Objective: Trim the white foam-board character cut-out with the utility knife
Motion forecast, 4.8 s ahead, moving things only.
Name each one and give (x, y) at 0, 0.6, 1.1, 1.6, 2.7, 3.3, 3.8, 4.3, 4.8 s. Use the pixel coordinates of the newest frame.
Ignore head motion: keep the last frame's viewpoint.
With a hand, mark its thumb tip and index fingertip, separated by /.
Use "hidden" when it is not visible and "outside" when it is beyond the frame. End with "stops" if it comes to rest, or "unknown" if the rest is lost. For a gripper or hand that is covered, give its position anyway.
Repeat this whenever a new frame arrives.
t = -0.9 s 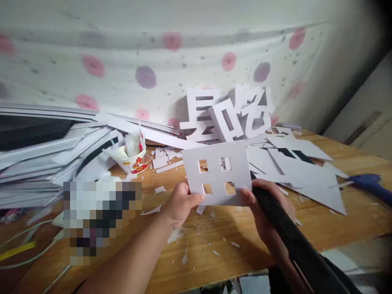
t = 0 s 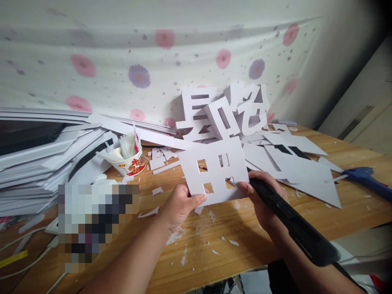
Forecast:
white foam-board cut-out with four square holes: (216, 172) (218, 171) (212, 163) (215, 163) (216, 165) (219, 167) (186, 152) (225, 158) (222, 161)
black utility knife: (288, 216) (280, 209) (255, 237) (243, 235) (247, 237) (247, 236) (304, 212) (280, 209) (256, 218)
left hand: (208, 197)/(208, 195) (211, 197)/(210, 200) (207, 190)/(205, 194) (207, 191)/(208, 199) (208, 192)/(209, 198) (207, 191)/(209, 199) (200, 176)/(196, 175) (223, 181)/(221, 186) (215, 185)/(216, 193)
right hand: (240, 182)/(244, 181) (247, 177)/(254, 172) (227, 219)/(224, 197) (220, 212)/(216, 195) (224, 211)/(220, 196) (227, 212)/(221, 199) (285, 205)/(283, 188) (257, 198)/(255, 183) (232, 200)/(228, 186)

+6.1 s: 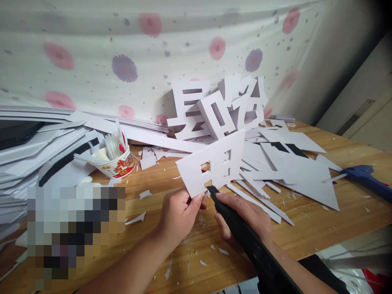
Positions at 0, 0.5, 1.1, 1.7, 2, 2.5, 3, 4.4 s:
white foam-board cut-out with four square holes: (216, 166) (214, 165) (210, 165) (215, 171) (214, 173) (208, 182) stops
black utility knife: (245, 237) (247, 238) (275, 228) (285, 214) (281, 215) (274, 218) (270, 220) (275, 220)
left hand: (204, 194)/(205, 206) (204, 194)/(206, 207) (205, 195)/(206, 198) (208, 197)/(208, 196) (206, 200)/(210, 196) (211, 209)/(214, 208) (210, 201)/(205, 211) (209, 196)/(209, 199)
right hand: (220, 213)/(217, 197) (221, 213)/(217, 198) (242, 198)/(253, 182) (241, 181)/(245, 175) (242, 181)/(247, 177) (232, 187)/(236, 183) (229, 187)/(233, 185) (235, 186)/(241, 183)

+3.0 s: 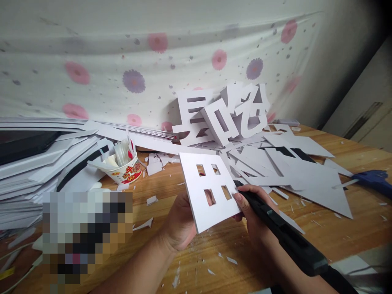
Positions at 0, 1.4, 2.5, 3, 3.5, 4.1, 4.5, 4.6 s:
white foam-board cut-out with four square holes: (211, 187) (211, 188) (207, 192) (208, 196) (207, 193) (201, 201) stops
black utility knife: (279, 227) (283, 227) (279, 232) (280, 224) (274, 223) (273, 235) (270, 237) (270, 236)
left hand: (218, 206)/(213, 216) (216, 202)/(216, 205) unknown
right hand: (235, 193)/(239, 191) (241, 192)/(247, 189) (237, 197)/(241, 192) (237, 196)/(240, 191) (233, 197)/(235, 193) (231, 201)/(235, 196) (229, 203)/(234, 199) (228, 205)/(233, 200)

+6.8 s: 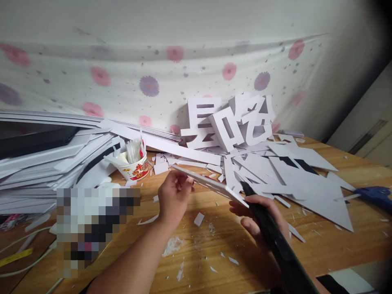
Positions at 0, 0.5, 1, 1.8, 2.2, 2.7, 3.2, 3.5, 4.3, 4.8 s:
white foam-board cut-out with four square holes: (210, 185) (226, 186) (228, 188) (230, 199) (230, 200) (232, 192) (232, 189) (232, 188) (228, 201) (229, 206)
black utility knife: (273, 237) (309, 224) (259, 245) (259, 249) (266, 245) (272, 249) (269, 251) (270, 250) (271, 243) (249, 246)
left hand: (193, 177)/(188, 178) (208, 189)/(210, 198) (217, 196)/(218, 212) (220, 202)/(215, 218) (217, 201)/(212, 218) (216, 201)/(213, 220) (215, 201)/(214, 216) (216, 202)/(214, 216) (210, 196)/(214, 197) (217, 198)/(217, 205)
right hand: (242, 212)/(247, 200) (263, 189)/(269, 186) (238, 225)/(241, 208) (234, 226)/(231, 210) (243, 228)/(244, 209) (237, 225)/(244, 209) (234, 226)/(243, 212) (234, 225)/(243, 213) (248, 230)/(252, 211) (225, 237)/(224, 212)

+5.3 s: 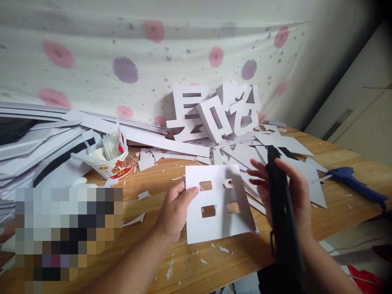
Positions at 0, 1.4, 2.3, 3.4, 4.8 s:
white foam-board cut-out with four square holes: (219, 200) (222, 207) (221, 207) (224, 202) (202, 157)
black utility knife: (281, 208) (242, 197) (244, 195) (272, 193) (223, 226)
left hand: (201, 187)/(201, 192) (199, 185)/(197, 202) (200, 186)/(196, 206) (198, 183)/(200, 194) (195, 180)/(193, 177)
right hand: (259, 188)/(275, 163) (239, 204)/(222, 192) (242, 201)/(226, 189) (248, 193)/(247, 181) (207, 198)/(204, 210)

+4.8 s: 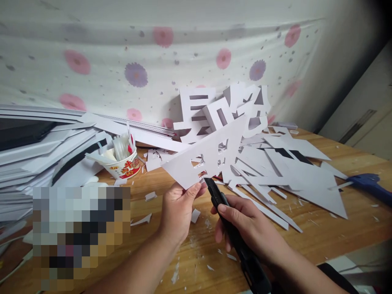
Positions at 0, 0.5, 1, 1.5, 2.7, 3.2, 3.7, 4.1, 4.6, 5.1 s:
white foam-board cut-out with four square holes: (210, 159) (216, 162) (216, 162) (215, 162) (224, 162) (213, 171) (217, 212) (225, 204) (206, 189) (213, 193)
black utility knife: (233, 232) (232, 235) (231, 235) (228, 236) (230, 187) (262, 190) (259, 212) (273, 206) (324, 162) (331, 181)
left hand: (203, 182)/(200, 179) (203, 183)/(202, 180) (204, 184)/(202, 181) (202, 184)/(203, 181) (217, 192)/(216, 193) (204, 189)/(203, 189) (194, 210)/(194, 207) (209, 183)/(209, 184) (197, 178)/(194, 177) (210, 186)/(202, 186)
right hand: (216, 202)/(212, 213) (213, 204)/(211, 216) (212, 204)/(214, 217) (210, 205)/(209, 220) (218, 189)/(216, 193) (241, 178)/(246, 180) (236, 201)/(244, 200) (263, 183)/(253, 175) (312, 153)/(257, 152) (277, 185)/(252, 181)

